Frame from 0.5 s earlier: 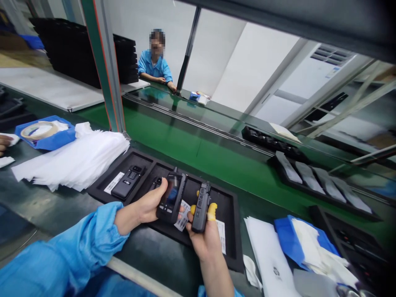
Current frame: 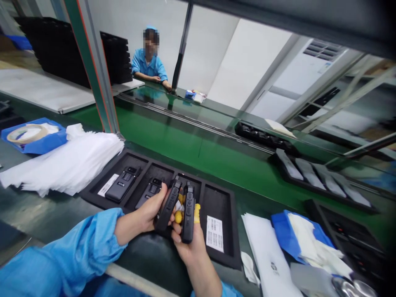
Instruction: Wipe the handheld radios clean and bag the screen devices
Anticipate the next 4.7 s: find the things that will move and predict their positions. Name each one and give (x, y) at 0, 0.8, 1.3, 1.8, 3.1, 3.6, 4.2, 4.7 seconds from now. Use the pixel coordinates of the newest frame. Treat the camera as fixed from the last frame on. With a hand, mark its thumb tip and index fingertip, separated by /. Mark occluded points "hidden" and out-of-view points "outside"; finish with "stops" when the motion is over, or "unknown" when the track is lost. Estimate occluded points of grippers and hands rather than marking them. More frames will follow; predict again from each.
black handheld radio: (189, 214) (189, 214) (189, 214) (189, 214) (217, 197) stops
black handheld radio: (168, 205) (169, 205) (167, 203) (167, 203) (165, 193) (165, 192) (167, 202) (171, 200)
small white wiping cloth: hidden hidden hidden hidden outside outside (187, 224) (163, 214)
left hand: (166, 182)/(177, 204) (166, 183)/(179, 203) (163, 183)/(180, 195) (163, 184)/(179, 193) (168, 178)/(182, 186) (167, 177)/(181, 185) (164, 183)/(180, 194) (167, 184)/(181, 195)
right hand: (196, 204)/(178, 212) (196, 206)/(180, 209) (193, 206)/(179, 205) (192, 205)/(178, 204) (296, 292)/(291, 284) outside (208, 240)/(195, 229) (180, 225)/(162, 216)

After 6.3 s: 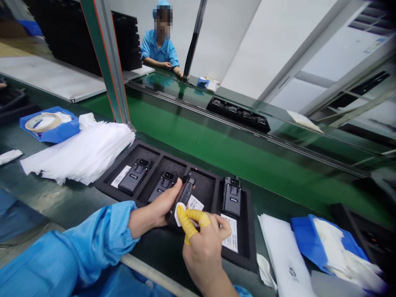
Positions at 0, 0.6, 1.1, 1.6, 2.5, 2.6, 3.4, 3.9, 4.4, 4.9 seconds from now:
black handheld radio: (184, 196) (180, 198) (180, 201) (180, 218) (201, 177) (201, 172) (200, 181) stops
small white wiping cloth: (179, 214) (168, 248) (175, 241) (224, 210) (217, 229) (215, 233) (221, 238) hidden hidden hidden
left hand: (180, 178)/(195, 190) (178, 178)/(192, 187) (179, 179)/(194, 189) (186, 199)/(196, 204) (203, 164)/(211, 167) (209, 165)/(202, 153) (181, 167)/(180, 148) (133, 178)/(129, 162) (138, 176)/(135, 155) (136, 178)/(135, 158)
right hand: (194, 228)/(177, 215) (180, 254)/(167, 242) (188, 250)/(173, 237) (232, 226)/(219, 208) (226, 246)/(218, 228) (225, 246)/(218, 229) (229, 250)/(229, 235) unknown

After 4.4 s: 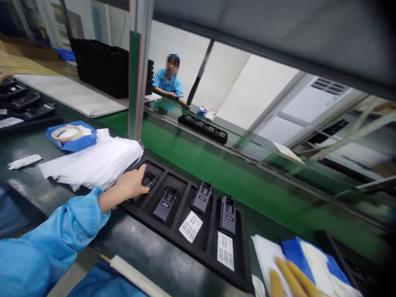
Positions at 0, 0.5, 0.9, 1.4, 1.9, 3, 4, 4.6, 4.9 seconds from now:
black handheld radio: (166, 204) (166, 204) (166, 204) (169, 197) (180, 210) (188, 203) (185, 207) stops
black handheld radio: (146, 183) (150, 180) (148, 173) (155, 176) (159, 179) (160, 178) (147, 176) (153, 181) (152, 183)
left hand: (149, 186)/(147, 166) (148, 187)/(147, 169) (146, 166)/(157, 172) (157, 195)/(159, 166) (161, 197)/(161, 167) (162, 197)/(161, 166) (147, 169)/(157, 177) (154, 170)/(165, 175) (151, 171)/(163, 176)

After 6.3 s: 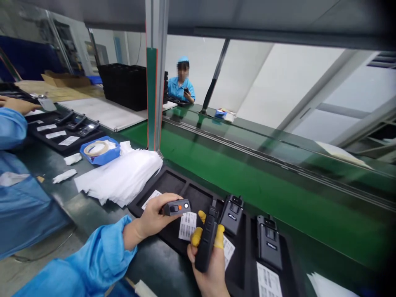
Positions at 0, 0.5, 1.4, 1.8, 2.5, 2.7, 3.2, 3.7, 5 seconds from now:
black handheld radio: (207, 238) (205, 216) (204, 186) (207, 191) stops
black handheld radio: (176, 208) (174, 189) (180, 172) (180, 173) stops
small white wiping cloth: outside outside outside outside outside (271, 280) (254, 280) (259, 286) outside
left hand: (179, 215)/(178, 200) (174, 187)/(178, 178) (191, 181)/(181, 164) unknown
right hand: (217, 226)/(201, 227) (210, 208)/(206, 211) (203, 192)/(210, 180) (290, 273)/(281, 250) outside outside/(279, 275) (262, 293)/(256, 278) outside/(276, 284) outside

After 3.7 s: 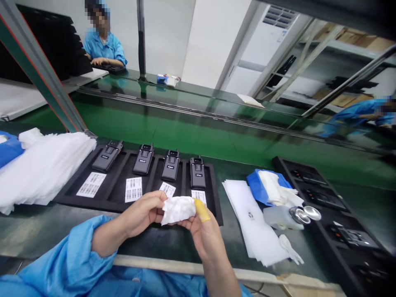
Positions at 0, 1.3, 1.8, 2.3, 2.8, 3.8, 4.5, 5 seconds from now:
black handheld radio: (107, 156) (107, 156) (107, 156) (109, 157) (115, 183) (119, 187) (114, 186) (113, 185)
small white wiping cloth: (178, 210) (311, 208) (254, 188) (204, 172) (141, 174) (134, 178) (137, 178) (134, 183)
right hand: (195, 202)/(188, 203) (309, 213)/(303, 206) unknown

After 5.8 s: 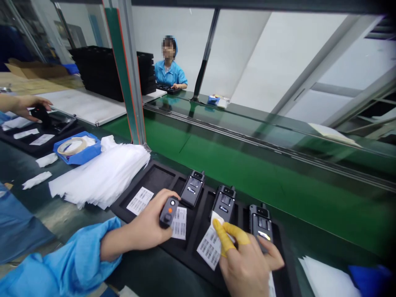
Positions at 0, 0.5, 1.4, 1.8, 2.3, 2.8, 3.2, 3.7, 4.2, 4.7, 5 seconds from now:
black handheld radio: (192, 189) (192, 189) (193, 197) (193, 232) (196, 238) (195, 239) (195, 240) (193, 239) (195, 240) (191, 219) (196, 181)
black handheld radio: (169, 211) (168, 164) (162, 171) stops
small white wiping cloth: (217, 220) (231, 237) (236, 237) (215, 227) (216, 229) (217, 228) (206, 234) (206, 227) (210, 226) (262, 256) (267, 251)
left hand: (166, 223)/(180, 200) (173, 164)/(170, 156) (193, 216)/(196, 186) (187, 251)/(208, 223) (189, 250)/(211, 229) (189, 251)/(209, 230) (190, 251)/(207, 227) (194, 250)/(208, 231) (194, 250)/(209, 230) (191, 234)/(202, 205) (204, 183)/(194, 156)
right hand: (231, 241)/(218, 235) (245, 258)/(237, 261) (254, 260)/(243, 259) (233, 251)/(215, 234) (235, 256)/(215, 243) (233, 252)/(216, 245) (230, 257)/(209, 249) (227, 252)/(208, 242) (230, 254)/(211, 242) (279, 275)/(265, 268) (284, 280)/(277, 288)

